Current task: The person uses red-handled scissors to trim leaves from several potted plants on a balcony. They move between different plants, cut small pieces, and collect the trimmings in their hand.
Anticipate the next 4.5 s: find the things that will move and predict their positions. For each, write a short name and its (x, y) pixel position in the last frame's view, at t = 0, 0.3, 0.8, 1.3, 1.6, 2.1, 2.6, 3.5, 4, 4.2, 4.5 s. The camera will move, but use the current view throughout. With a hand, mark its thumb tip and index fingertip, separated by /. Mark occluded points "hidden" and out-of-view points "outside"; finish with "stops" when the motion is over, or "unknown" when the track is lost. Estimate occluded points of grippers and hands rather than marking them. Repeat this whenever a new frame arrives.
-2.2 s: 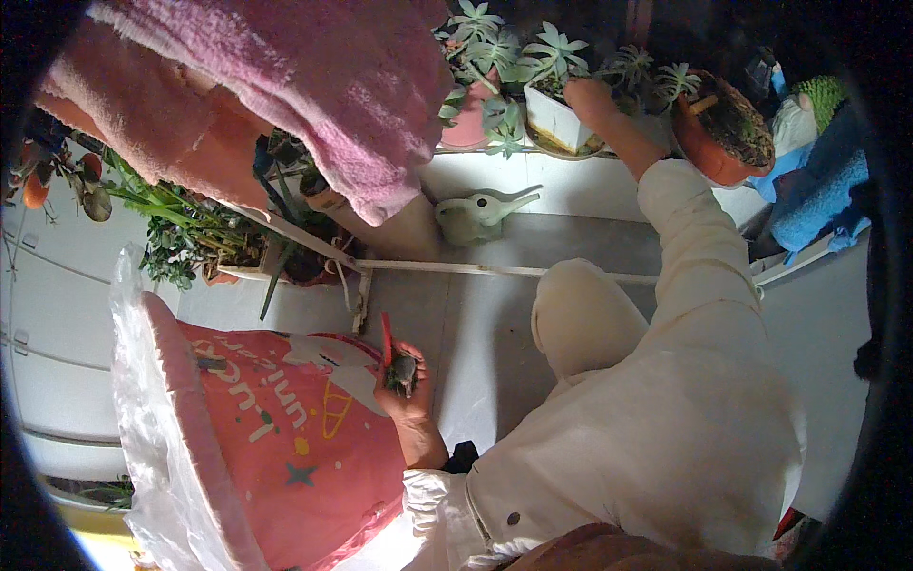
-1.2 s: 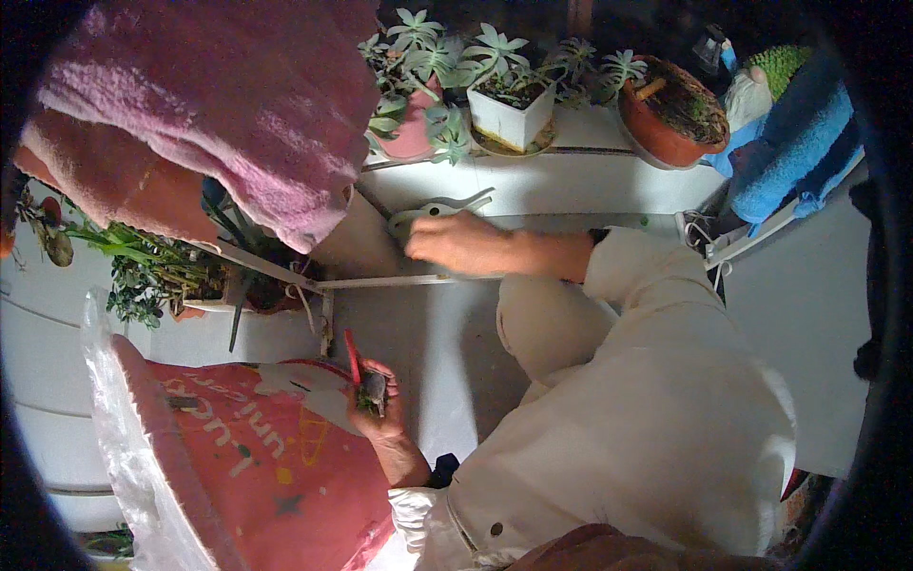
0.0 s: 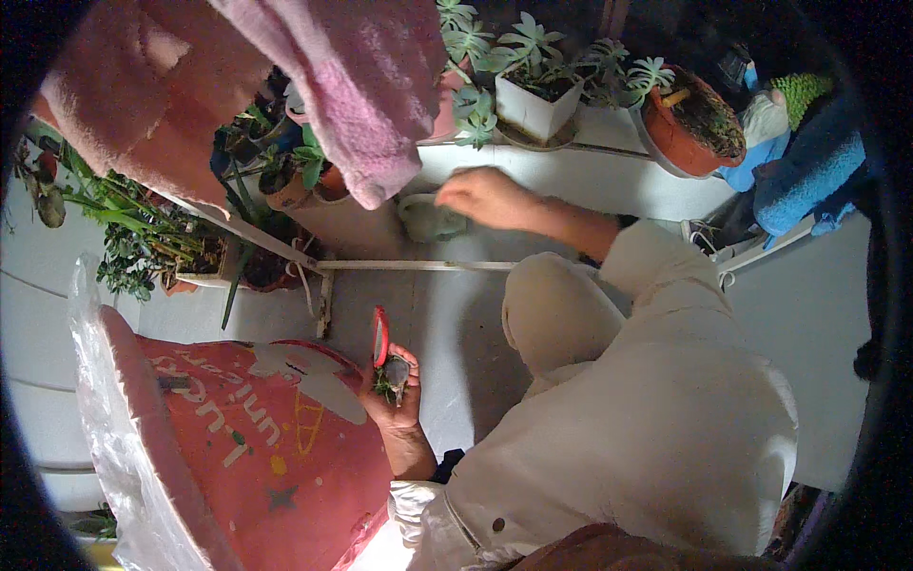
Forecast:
right hand: (447, 205)/(443, 204) (529, 149)/(526, 146) (542, 83)/(543, 82) (541, 77)/(541, 81) (546, 81)/(549, 84) (543, 84)/(544, 85) (545, 82)/(544, 84) (587, 84)/(579, 82) (712, 119)/(715, 115) (705, 122)/(706, 116) (699, 118)/(698, 113)

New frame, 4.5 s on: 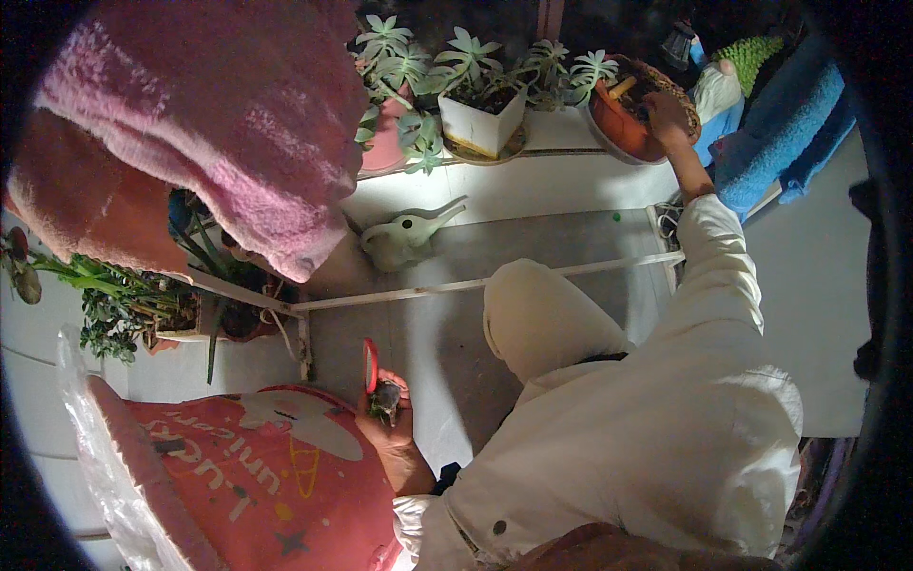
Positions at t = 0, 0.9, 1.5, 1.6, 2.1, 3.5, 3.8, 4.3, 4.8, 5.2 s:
red-handled scissors: (371, 375) (368, 377) (359, 393) (360, 394) (366, 386) (360, 383) stops
bunch of leaf trimmings: (384, 401) (380, 402) (374, 420) (376, 420) (385, 411) (384, 409) (380, 415) (379, 413) stops
left hand: (361, 385)/(378, 373) (360, 388)/(372, 373) (351, 408)/(360, 388) (351, 409)/(362, 388) (355, 403)/(366, 380) stops
right hand: (648, 103)/(647, 98) (545, 154)/(538, 144) (382, 250)/(390, 240) (369, 262)/(386, 251) (355, 306)/(350, 293) (277, 259)/(250, 229) (282, 250)/(258, 221) (234, 221)/(237, 220) (234, 139)/(240, 119) (239, 127)/(235, 113)

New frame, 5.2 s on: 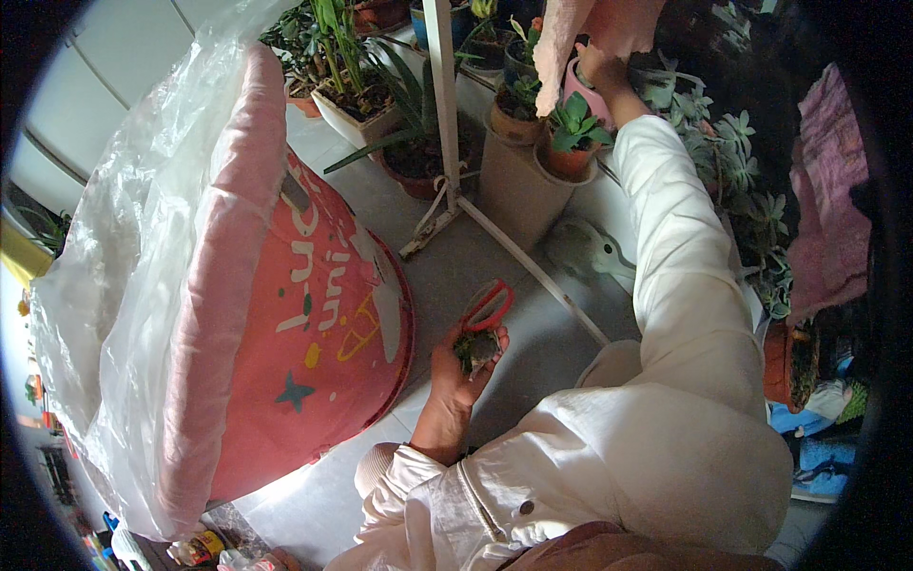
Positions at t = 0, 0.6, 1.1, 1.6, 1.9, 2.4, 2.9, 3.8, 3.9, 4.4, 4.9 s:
red-handled scissors: (482, 314) (480, 316) (461, 310) (466, 310) (469, 306) (464, 303) (467, 303) (469, 306) (470, 307) (463, 308) (451, 311)
bunch of leaf trimmings: (476, 348) (472, 350) (463, 347) (466, 348) (467, 347) (464, 341) (468, 342) (468, 344) (470, 346) (465, 345) (455, 351)
left hand: (459, 321)/(485, 315) (457, 323)/(484, 319) (443, 323)/(467, 305) (446, 324)/(474, 304) (446, 319)/(473, 301) (444, 319)/(466, 302) (444, 314)/(469, 292) (444, 318)/(474, 301) (444, 320)/(473, 303) (442, 323)/(461, 304) (437, 328)/(443, 298)
right hand: (577, 46)/(583, 34) (554, 68)/(551, 69) (517, 332)/(511, 330) (518, 272)/(512, 266) (570, 63)/(576, 67) (591, 43)/(596, 44) (585, 36)/(590, 36) (582, 34)/(587, 32) (581, 33)/(586, 31) (512, 70)/(515, 67) (483, 326)/(475, 320)

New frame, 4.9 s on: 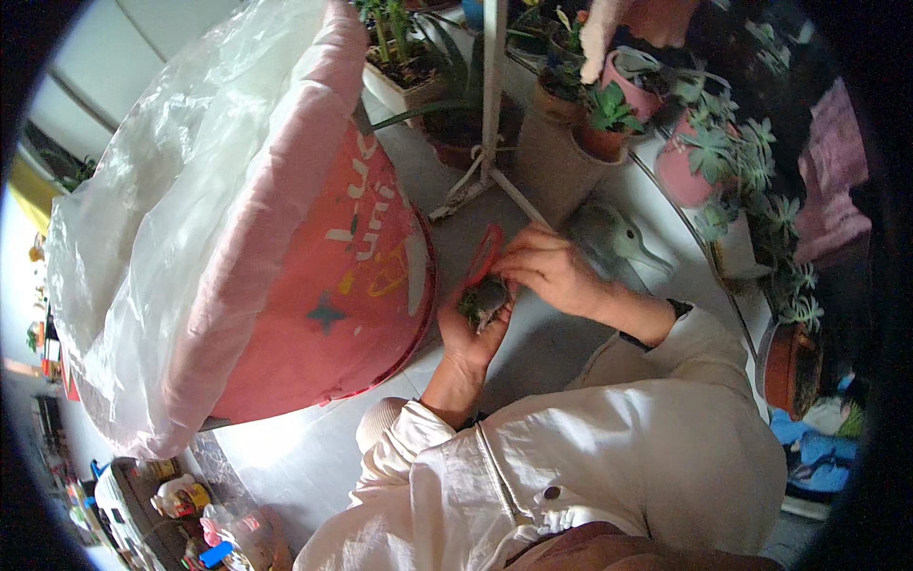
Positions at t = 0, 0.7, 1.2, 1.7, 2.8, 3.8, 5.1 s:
red-handled scissors: (482, 261) (483, 263) (520, 292) (537, 302) (561, 282) (573, 302) (601, 306)
bunch of leaf trimmings: (482, 301) (474, 311) (511, 314) (523, 323) (498, 300) (495, 299) (487, 305)
left hand: (467, 275)/(476, 249) (460, 283)/(480, 266) (502, 286)/(524, 280) (521, 288)/(549, 295) (491, 273)/(517, 259) (485, 270)/(516, 257) (481, 278)/(492, 265)
right hand: (513, 275)/(506, 268) (504, 300)/(502, 290) (526, 286)/(524, 277) (541, 298)/(529, 285) (567, 295)/(561, 261) (575, 276)/(557, 300) (588, 310)/(586, 293)

